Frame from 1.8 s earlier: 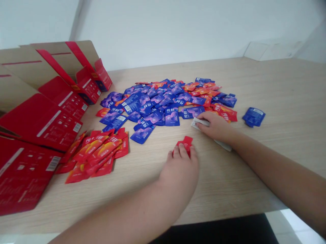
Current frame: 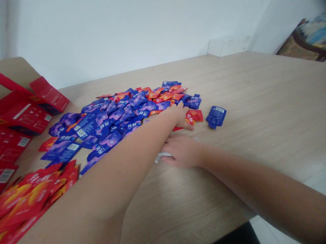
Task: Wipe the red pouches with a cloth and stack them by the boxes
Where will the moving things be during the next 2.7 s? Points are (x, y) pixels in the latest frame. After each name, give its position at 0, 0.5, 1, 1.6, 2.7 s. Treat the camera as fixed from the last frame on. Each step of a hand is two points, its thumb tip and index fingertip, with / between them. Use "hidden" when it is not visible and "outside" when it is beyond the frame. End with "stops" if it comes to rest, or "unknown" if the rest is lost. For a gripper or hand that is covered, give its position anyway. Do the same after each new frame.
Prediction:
white cloth: (163, 157) (162, 158) (161, 149) (164, 139) (155, 187)
red pouch: (186, 122) (191, 111) (134, 132) (128, 159) (158, 196)
red pouch: (195, 116) (197, 107) (149, 121) (144, 150) (139, 154)
left hand: (193, 131)/(189, 109) (192, 119)/(188, 108) (147, 134)/(138, 129) (135, 160)/(129, 154) (164, 201)/(150, 154)
right hand: (163, 159)/(155, 152) (163, 161)/(155, 153) (161, 156)/(158, 148) (163, 142)/(163, 135) (156, 195)/(154, 189)

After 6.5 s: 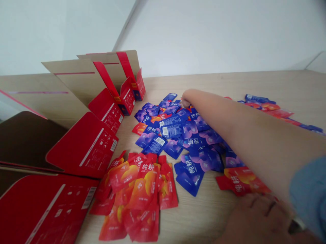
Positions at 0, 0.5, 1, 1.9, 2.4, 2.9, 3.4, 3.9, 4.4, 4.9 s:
red pouch: hidden (195, 86) (203, 91) (262, 120) stops
red pouch: (140, 129) (140, 129) (140, 129) (140, 129) (140, 129) (139, 129) (169, 127) (178, 122) (176, 145) (176, 145)
bunch of blue pouches: (162, 129) (162, 129) (162, 129) (162, 129) (162, 129) (167, 123) (195, 128) (206, 132) (201, 126) (199, 132)
left hand: outside/(297, 231) outside/(321, 237) outside outside/(311, 215) outside/(307, 221) unknown

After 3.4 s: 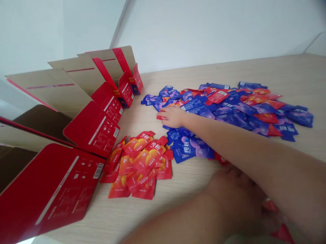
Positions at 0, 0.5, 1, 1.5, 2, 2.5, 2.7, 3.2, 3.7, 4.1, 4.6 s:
white cloth: (296, 195) (296, 195) (296, 195) (296, 195) (296, 195) (280, 184) (270, 179) (267, 185) (262, 176) (276, 166) (264, 174)
red pouch: (278, 224) (273, 208) (274, 210) (275, 213) (275, 215) (270, 207) (261, 198) (256, 189) (256, 189) (255, 185) (256, 189)
red pouch: (164, 115) (171, 109) (169, 129) stops
bunch of blue pouches: (188, 115) (198, 117) (196, 114) (194, 120) (196, 125) stops
left hand: (286, 220)/(277, 182) (281, 211)/(280, 183) unknown
right hand: (162, 122)/(157, 117) (163, 115)/(162, 109) (152, 101)/(157, 95) (169, 104)/(171, 98) (184, 107)/(178, 100) (272, 190)/(260, 165) (265, 179)/(245, 169) (269, 192)/(255, 187) (250, 175)/(237, 172) (263, 168)/(255, 158) (252, 174)/(240, 168)

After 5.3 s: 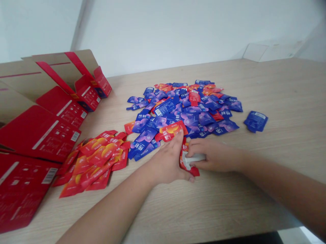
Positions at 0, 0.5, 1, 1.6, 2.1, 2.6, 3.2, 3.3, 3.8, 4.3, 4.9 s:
white cloth: (193, 160) (193, 134) (199, 128) (198, 150) (208, 131) (204, 135) (206, 167) (203, 169) (196, 147) (200, 156) (195, 151)
red pouch: (188, 161) (190, 161) (187, 146) (192, 168) (200, 174) (200, 174) (193, 165) (192, 165) (194, 166) stops
left hand: (194, 183)/(183, 131) (203, 191)/(188, 139) (185, 165)/(192, 153) (198, 177)/(187, 142) (200, 184)/(201, 172) (213, 207)/(210, 177) (197, 180)/(194, 151) (198, 186)/(190, 146) (200, 185)/(186, 143) (203, 184)/(186, 145) (199, 185)/(184, 147)
right hand: (195, 163)/(192, 164) (190, 137)/(189, 134) (195, 130)/(195, 128) (197, 155)/(194, 148) (202, 133)/(202, 130) (200, 138)/(200, 134) (210, 174)/(201, 172) (207, 176)/(199, 176) (193, 151)/(192, 149) (198, 162)/(193, 157) (193, 155)/(192, 153)

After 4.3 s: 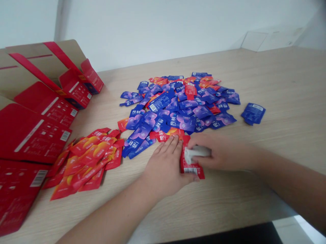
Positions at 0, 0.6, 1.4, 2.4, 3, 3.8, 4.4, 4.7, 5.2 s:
white cloth: (195, 153) (189, 148) (194, 162) (195, 132) (194, 132) (194, 135) (196, 138) (200, 145) (199, 136)
red pouch: (192, 163) (190, 163) (189, 160) (186, 160) (75, 162) (88, 164) stops
red pouch: (167, 135) (167, 135) (167, 135) (167, 135) (167, 135) (176, 138) (195, 161) (194, 157) (195, 157)
left hand: (199, 180)/(182, 142) (195, 181)/(180, 143) (197, 183)/(181, 143) (188, 177)/(192, 163) (66, 160)/(64, 152) (185, 143)/(177, 130) (186, 157)/(184, 138) (189, 157)/(185, 148) (202, 174)/(186, 141)
right hand: (194, 159)/(188, 153) (188, 151)/(187, 149) (199, 168)/(200, 168) (191, 134)/(190, 130) (190, 134)/(189, 130) (196, 140)/(188, 130) (199, 145)/(190, 135) (202, 151)/(201, 147) (201, 139)/(192, 131)

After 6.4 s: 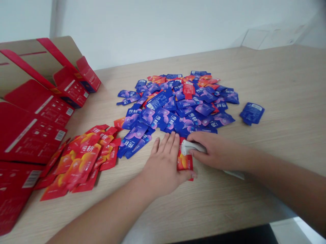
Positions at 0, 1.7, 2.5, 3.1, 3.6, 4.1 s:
white cloth: (191, 147) (188, 162) (191, 133) (195, 124) (189, 159) (187, 133)
left hand: (196, 176)/(179, 137) (193, 182)/(180, 138) (197, 192)/(197, 154) (172, 158)/(174, 156) (196, 174)/(176, 136) unknown
right hand: (191, 153)/(187, 146) (192, 168)/(187, 167) (189, 136)/(186, 132) (193, 129)/(194, 125) (190, 163)/(185, 161) (185, 135)/(182, 129)

